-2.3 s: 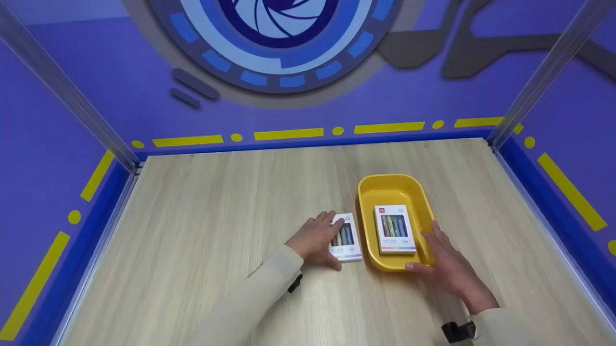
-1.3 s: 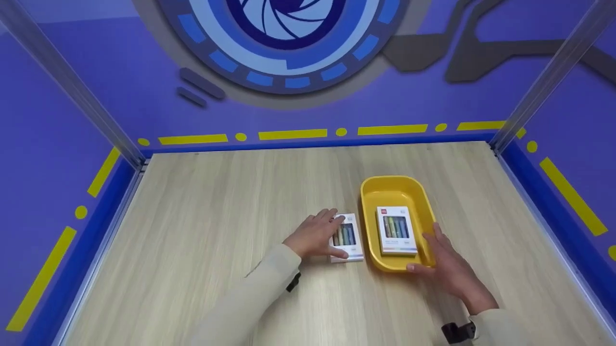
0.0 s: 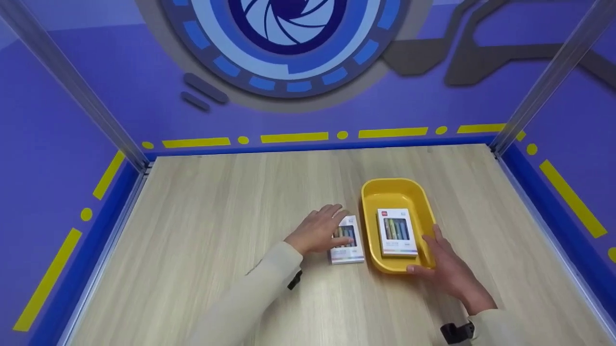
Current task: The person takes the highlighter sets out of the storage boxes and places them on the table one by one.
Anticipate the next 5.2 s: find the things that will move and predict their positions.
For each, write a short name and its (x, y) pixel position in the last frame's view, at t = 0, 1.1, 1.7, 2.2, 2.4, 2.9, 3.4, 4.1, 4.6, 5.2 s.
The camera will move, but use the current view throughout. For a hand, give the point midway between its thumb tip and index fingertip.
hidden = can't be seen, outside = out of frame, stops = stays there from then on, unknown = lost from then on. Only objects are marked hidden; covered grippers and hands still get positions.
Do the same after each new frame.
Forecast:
left hand: (355, 229) (371, 224) (377, 228) (383, 229) (384, 230) (387, 231) (390, 232) (393, 234) stops

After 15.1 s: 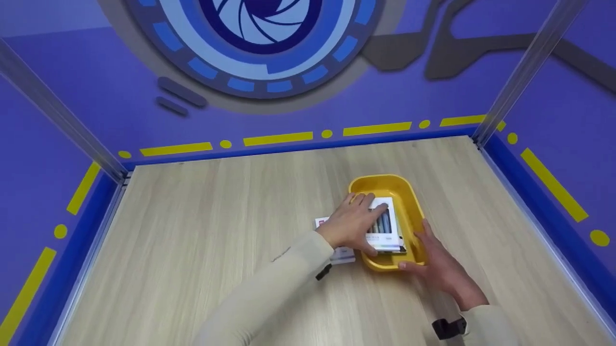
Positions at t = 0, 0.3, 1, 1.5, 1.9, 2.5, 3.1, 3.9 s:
white highlighter box: (380, 223) (377, 222) (371, 222) (369, 222) (366, 223) (362, 222) (359, 223) (354, 224)
left hand: (387, 233) (385, 231) (379, 232) (377, 232) (375, 232) (370, 232) (367, 232) (364, 233)

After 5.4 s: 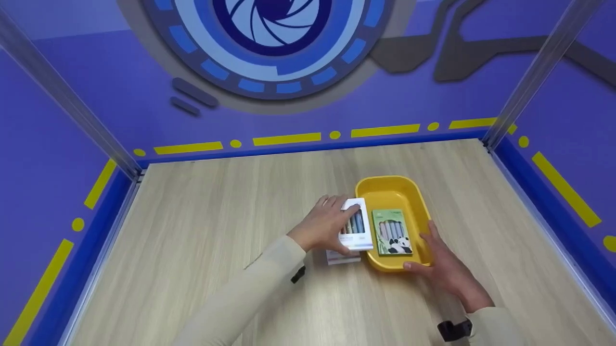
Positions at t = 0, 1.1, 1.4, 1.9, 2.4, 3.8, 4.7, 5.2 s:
white highlighter box: (352, 224) (344, 224) (342, 225) (338, 225) hidden hidden hidden hidden
left hand: (361, 232) (353, 233) (350, 233) (346, 233) unknown

